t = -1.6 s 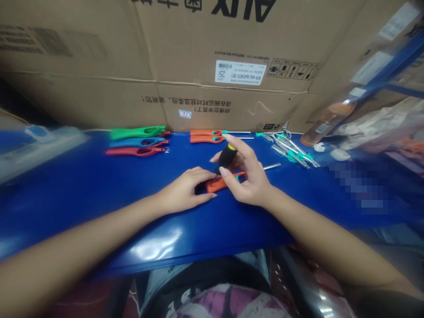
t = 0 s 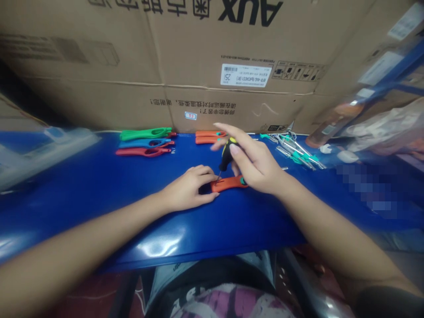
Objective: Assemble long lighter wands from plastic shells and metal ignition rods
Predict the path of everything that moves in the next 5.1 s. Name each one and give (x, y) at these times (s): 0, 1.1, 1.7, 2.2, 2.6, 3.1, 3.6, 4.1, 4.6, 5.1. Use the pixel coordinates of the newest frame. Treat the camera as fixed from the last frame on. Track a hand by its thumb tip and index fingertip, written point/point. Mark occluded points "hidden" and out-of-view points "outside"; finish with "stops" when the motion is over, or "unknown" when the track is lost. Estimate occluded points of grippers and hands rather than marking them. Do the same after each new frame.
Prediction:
black and yellow screwdriver: (227, 155) (227, 160) (224, 157) (230, 157) (226, 160) (219, 165) (221, 158) (225, 158) (224, 161) (221, 161)
right hand: (229, 150)/(213, 133) (230, 156)/(212, 143) (221, 156)/(210, 138) (220, 160)/(211, 145) (224, 151)/(214, 139) (224, 162)/(199, 151) (222, 156)/(208, 139) (219, 164)/(211, 147) (222, 166)/(209, 148) (225, 161)/(208, 148)

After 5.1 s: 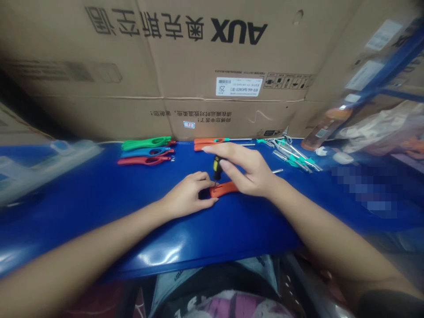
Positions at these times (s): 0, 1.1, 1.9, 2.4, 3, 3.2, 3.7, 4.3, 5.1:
orange lighter wand: (227, 188) (226, 186) (223, 155) (215, 146) (220, 146) (220, 146) (222, 146) (213, 146) (213, 146)
black and yellow screwdriver: (217, 168) (234, 153) (266, 141) (271, 153) (276, 153) (275, 153) (276, 152) (271, 151) hidden
left hand: (216, 199)/(219, 188) (213, 195)/(214, 188) (213, 159)/(215, 158) (206, 142)/(210, 139) (216, 149)/(217, 141) (215, 148)/(215, 139) (219, 149)/(220, 138) (186, 162)/(188, 159) (140, 148)/(143, 141)
right hand: (220, 168)/(205, 157) (222, 153)/(223, 143) (262, 149)/(264, 142) (272, 162)/(270, 156) (277, 160)/(277, 157) (276, 160)/(277, 157) (278, 159)/(277, 154) (276, 161)/(269, 156) (253, 159)/(250, 157)

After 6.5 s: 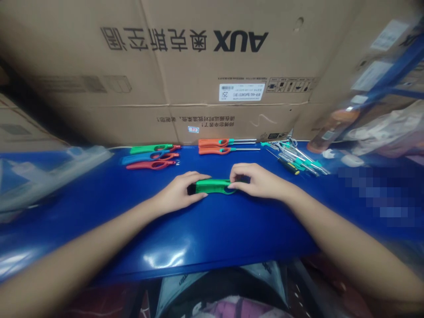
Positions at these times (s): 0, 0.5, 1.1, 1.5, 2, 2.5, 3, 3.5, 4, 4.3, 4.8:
green shell half (base): (214, 189) (218, 207) (218, 201) (218, 202) (219, 200) (218, 193) (221, 192) (221, 191) (219, 189) (218, 188) (215, 186)
metal ignition rod with wires: hidden hidden hidden hidden hidden hidden hidden (291, 145) (289, 140) (277, 135) (237, 162)
left hand: (207, 195)/(212, 178) (209, 195)/(213, 180) (206, 196)/(212, 193) (207, 199)/(211, 190) (205, 199)/(213, 191) (205, 193)/(212, 185) (209, 201)/(215, 188) (208, 200)/(212, 191) (206, 195)/(208, 188) (205, 194)/(207, 187) (203, 188)/(204, 179)
right hand: (229, 186)/(234, 186) (231, 195)/(235, 198) (233, 195)/(231, 193) (233, 195)/(230, 194) (234, 193)/(229, 192) (231, 187)/(227, 186) (287, 149)/(288, 150) (288, 159)/(292, 153) (293, 148)/(293, 146) (279, 142)/(277, 141) (243, 168)/(240, 167)

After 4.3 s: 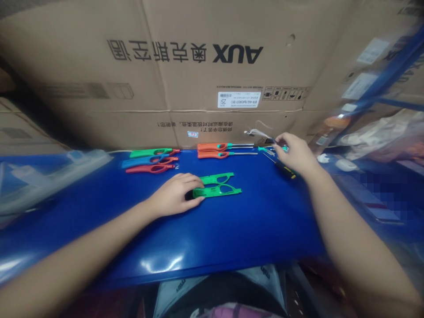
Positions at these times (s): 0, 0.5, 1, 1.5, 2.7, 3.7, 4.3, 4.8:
metal ignition rod with wires: (273, 140) (234, 167) (232, 172) (231, 177) (235, 187) (238, 189) (234, 193) (235, 197)
left hand: (203, 198)/(206, 191) (202, 192)/(203, 183) (204, 192)/(206, 179) (200, 188)/(207, 180) (205, 192)/(209, 189) (210, 190)/(213, 188) (211, 193)/(213, 190) (212, 195)/(215, 193)
right hand: (275, 147)/(273, 146) (241, 172)/(238, 171) (235, 176)/(232, 176) (234, 181)/(232, 183) (235, 186)/(240, 193) (245, 188)/(243, 193) (235, 190)/(236, 193) (236, 195)/(239, 198)

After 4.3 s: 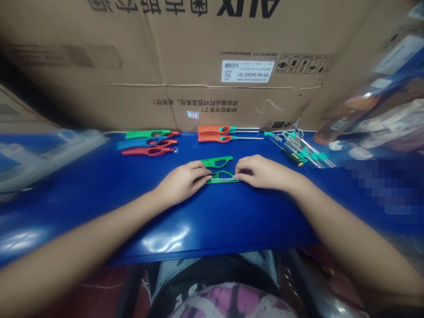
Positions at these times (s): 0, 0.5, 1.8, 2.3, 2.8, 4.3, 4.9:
metal ignition rod with wires: (235, 179) (236, 183) (234, 182) (229, 182) (233, 183) (228, 185) (227, 186)
left hand: (211, 178)/(213, 176) (212, 181)/(215, 179) (211, 177)/(212, 176) (211, 179)/(213, 177) (212, 179)/(216, 177) (216, 186)/(219, 174) (216, 188)/(219, 178)
right hand: (236, 176)/(238, 180) (237, 182)/(240, 185) (227, 186)/(229, 182) (229, 183)/(230, 183) (227, 192)/(232, 191) (224, 178)/(215, 180) (226, 179)/(219, 181)

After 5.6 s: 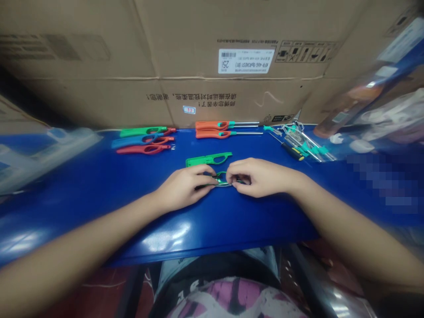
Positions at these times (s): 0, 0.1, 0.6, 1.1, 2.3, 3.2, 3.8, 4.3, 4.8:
metal ignition rod with wires: (231, 184) (230, 184) (230, 185) (230, 184) (230, 184) (228, 186) (238, 182) (252, 179) (251, 178)
right hand: (239, 186)/(233, 189) (237, 186)/(233, 189) (235, 184)/(232, 188) (235, 181)/(232, 186) (231, 180)/(231, 186) (227, 183)/(231, 184) (226, 171)/(230, 174) (294, 147)/(291, 143) (308, 152)/(303, 148)

